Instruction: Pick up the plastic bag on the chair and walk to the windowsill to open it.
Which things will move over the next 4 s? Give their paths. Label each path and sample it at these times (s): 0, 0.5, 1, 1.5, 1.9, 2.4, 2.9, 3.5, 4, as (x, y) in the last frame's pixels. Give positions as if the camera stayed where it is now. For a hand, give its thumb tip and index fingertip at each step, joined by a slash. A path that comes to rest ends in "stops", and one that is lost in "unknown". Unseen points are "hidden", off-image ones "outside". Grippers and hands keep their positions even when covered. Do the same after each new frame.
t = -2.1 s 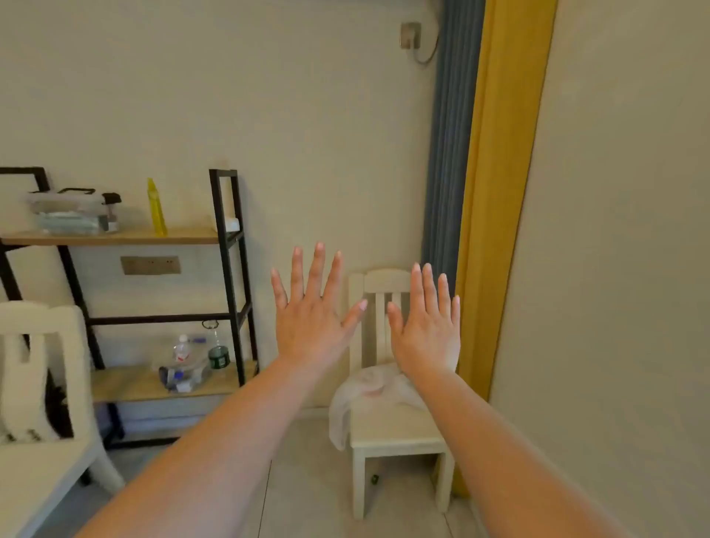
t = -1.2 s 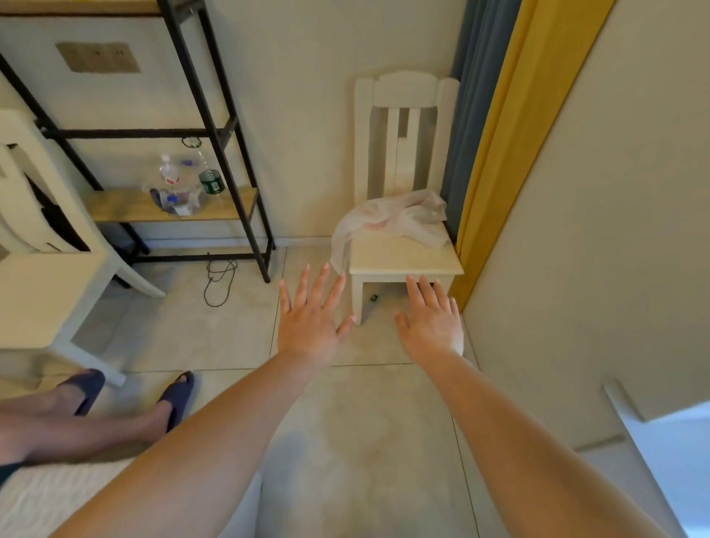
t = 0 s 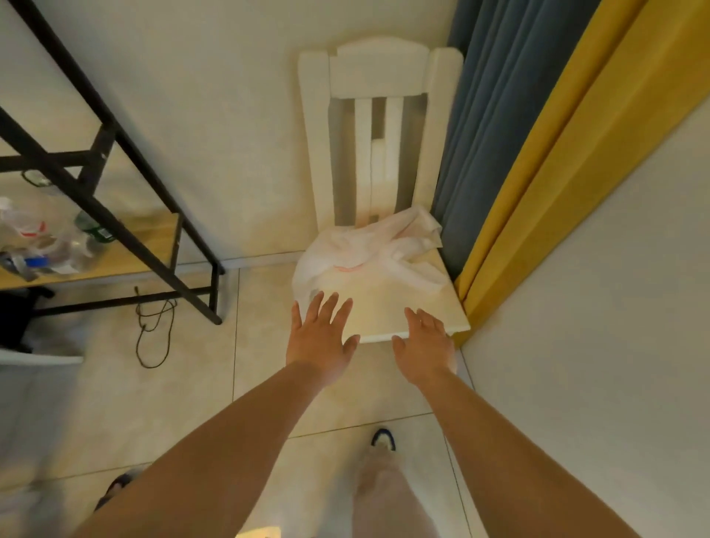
white plastic bag: (368, 255) (368, 255) (368, 255) (375, 244) (380, 240) (396, 256) (388, 302) (445, 405) outside
left hand: (358, 326)/(350, 290) (381, 254)/(375, 229) (375, 243)/(372, 225) (375, 246)/(373, 231) (382, 239)/(380, 219) (410, 194)/(415, 205) (411, 226)/(406, 219) (477, 348)/(478, 348) outside
right hand: (397, 329)/(410, 301) (413, 266)/(415, 255) (394, 259)/(388, 253) (400, 246)/(397, 254) (415, 203)/(408, 207) (414, 214)/(425, 185) (427, 221)/(427, 211) (578, 487)/(597, 480) outside

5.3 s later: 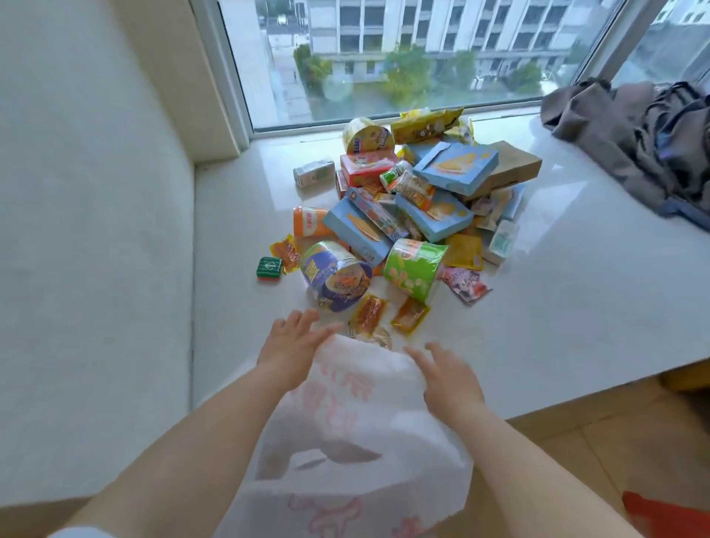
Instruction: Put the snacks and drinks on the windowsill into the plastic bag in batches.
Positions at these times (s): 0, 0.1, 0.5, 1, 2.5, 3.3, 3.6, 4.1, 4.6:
white plastic bag: (349, 438) (354, 439) (364, 428) (418, 397) stops
bunch of yellow and white snack packets: (368, 319) (368, 319) (368, 319) (378, 321) (479, 246) (440, 243) (424, 231) (431, 243) (450, 256)
bunch of pink and orange snack packets: (464, 284) (464, 284) (464, 284) (464, 284) (460, 287) (462, 279) (455, 239) (450, 254) (470, 269)
light blue biscuit box: (435, 213) (435, 213) (435, 213) (435, 213) (435, 213) (425, 201) (413, 192) (418, 198) (430, 205)
left hand: (302, 350)/(339, 315) (330, 369)/(342, 327) (361, 320)/(361, 326) (385, 350)/(384, 306) (473, 241)/(465, 237) (437, 238)/(432, 223) (420, 224)/(410, 211) (428, 236)/(416, 238) (451, 255)/(438, 252)
right hand: (436, 379)/(411, 340) (421, 386)/(397, 349) (402, 343)/(402, 333) (397, 323)/(404, 301) (465, 279)/(471, 277) (472, 277)/(478, 278) (473, 236)/(478, 232) (459, 230)/(453, 233) (478, 244)/(466, 242)

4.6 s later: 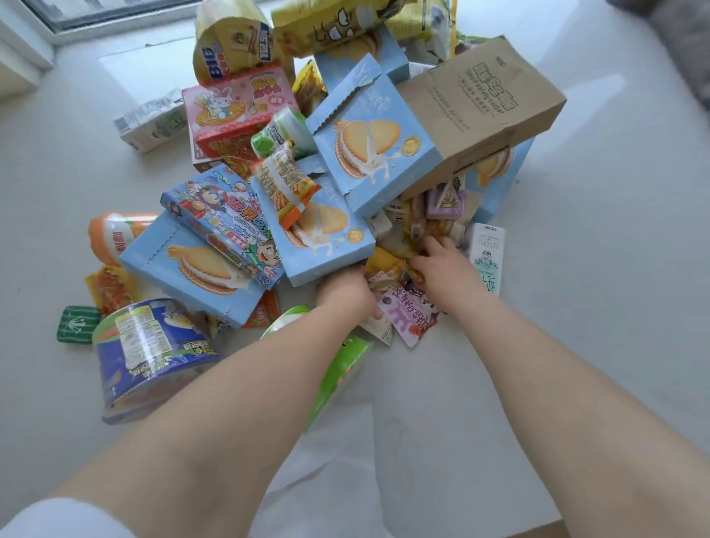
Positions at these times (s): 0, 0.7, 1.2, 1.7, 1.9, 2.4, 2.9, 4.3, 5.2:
white plastic bag: (327, 477) (327, 477) (327, 477) (327, 477) (327, 477) (327, 477) (327, 477) (327, 477) outside
bunch of yellow and white snack packets: (380, 283) (395, 286) (386, 284) (374, 292) (370, 288) (373, 289) (365, 273) (186, 512) (190, 485)
bunch of pink and orange snack packets: (410, 307) (423, 319) (410, 321) (412, 332) (405, 328) (413, 355) (433, 329) (259, 515) (298, 456)
left hand: (378, 289)/(362, 275) (393, 293)/(388, 287) (381, 293)/(369, 281) (357, 303)/(356, 293) (356, 301)/(352, 292) (355, 302)/(349, 297) (360, 284)/(347, 276) outside/(161, 483) (115, 481)/(117, 463)
right hand: (425, 269)/(410, 259) (441, 285)/(428, 227) (425, 290)/(414, 258) (421, 312)/(451, 269) (419, 317)/(442, 284) (430, 341)/(445, 348) (455, 334)/(464, 337) outside/(212, 517) (326, 463)/(325, 454)

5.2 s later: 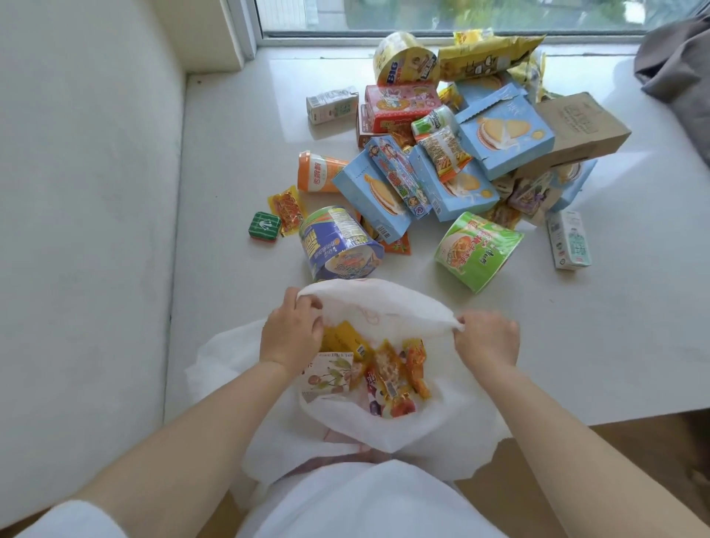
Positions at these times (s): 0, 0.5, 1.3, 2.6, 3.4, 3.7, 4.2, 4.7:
blue instant noodle cup: (338, 245) (338, 245) (347, 245) (358, 207) (346, 343) (345, 288) (354, 305) (355, 341)
green instant noodle cup: (478, 251) (478, 251) (481, 238) (471, 226) (441, 344) (445, 349) (448, 370) (424, 329)
left hand: (316, 316)/(312, 307) (325, 325)/(336, 297) (362, 257)/(335, 198) (376, 241)/(344, 180) (365, 344)/(337, 281) (370, 309)/(328, 255) (375, 334)/(337, 275) (374, 348)/(356, 299)
right hand: (465, 328)/(460, 326) (418, 349)/(425, 305) (450, 246)/(491, 219) (452, 236)/(492, 206) (447, 345)/(450, 302) (429, 346)/(439, 302) (433, 370)/(430, 323) (402, 352)/(417, 301)

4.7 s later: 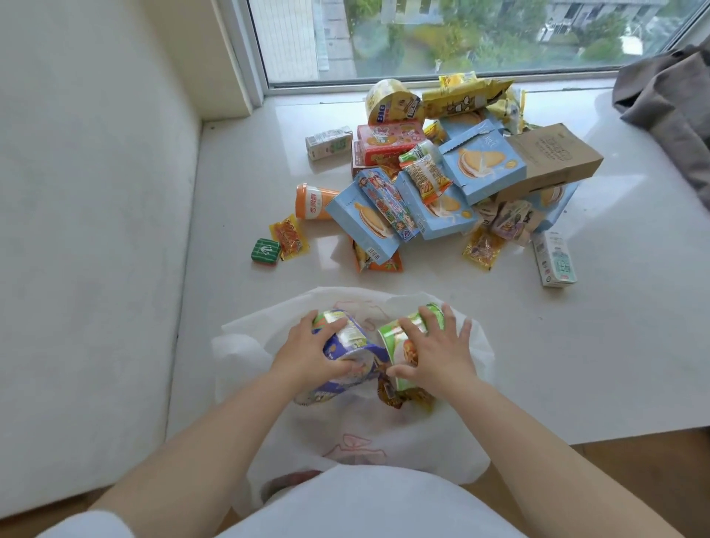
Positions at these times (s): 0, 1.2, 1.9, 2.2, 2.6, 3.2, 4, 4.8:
white plastic bag: (355, 399) (355, 399) (359, 399) (367, 400) (377, 371) (367, 379) stops
blue instant noodle cup: (342, 355) (312, 429) (323, 383) stops
green instant noodle cup: (413, 346) (417, 342) (389, 357) stops
light blue biscuit box: (364, 223) (364, 223) (364, 223) (364, 222) (364, 221) (364, 219) (361, 199) (351, 271)
flat blue cartoon snack box: (386, 204) (386, 204) (386, 204) (386, 204) (386, 204) (388, 197) (408, 181) (411, 268)
left hand: (359, 362)/(344, 317) (345, 380)/(329, 382) (318, 321)/(320, 305) (321, 307)/(323, 283) (326, 258)/(323, 233) (360, 197)/(321, 189) (358, 195)/(341, 193) (341, 279)/(328, 269)
right hand: (386, 365)/(401, 317) (427, 341)/(455, 329) (411, 329)/(412, 313) (471, 334)/(476, 341) (504, 271)/(503, 277) (412, 214)/(416, 208) (419, 193)/(427, 182) (435, 285)/(436, 275)

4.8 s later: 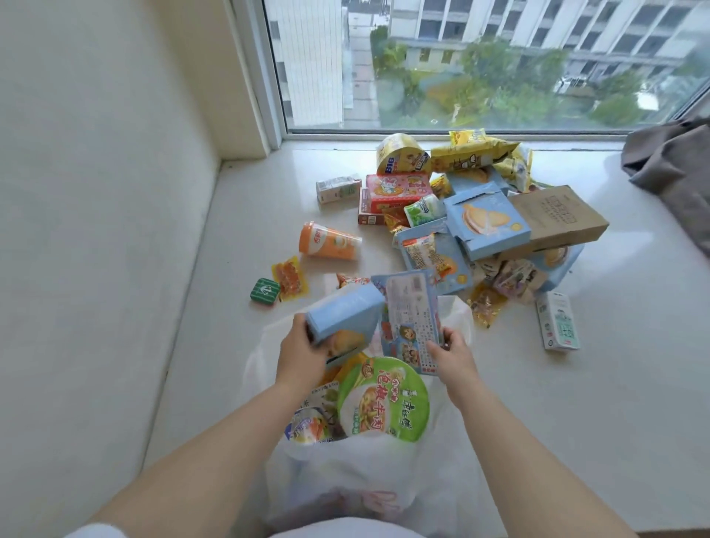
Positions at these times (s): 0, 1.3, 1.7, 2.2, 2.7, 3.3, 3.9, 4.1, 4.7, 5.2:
light blue biscuit box: (345, 322) (336, 390) stops
flat blue cartoon snack box: (407, 322) (418, 373) stops
small green tin and yellow snack packets: (276, 285) (281, 275) (287, 279) (296, 282) (368, 233) (396, 219) (379, 220) (362, 265) (319, 367) (307, 375)
orange snack bags: (351, 282) (347, 275) (345, 289) (356, 281) (410, 259) (420, 258) (438, 252) (422, 290) (362, 392) (340, 380)
left hand: (332, 332)/(321, 321) (302, 282)/(271, 264) (302, 278)/(279, 264) (300, 281)/(290, 273) (373, 233)/(364, 223) (403, 215)/(395, 218) (380, 229)/(373, 223) (362, 276)/(356, 269) (310, 387)/(305, 368) (290, 343)/(297, 330)
right hand: (429, 344)/(431, 332) (359, 278)/(350, 265) (349, 309)/(353, 280) (359, 291)/(368, 280) (399, 268)/(422, 256) (406, 272)/(429, 253) (416, 260)/(438, 250) (400, 305)/(414, 285) (343, 401)/(361, 379) (341, 362)/(358, 344)

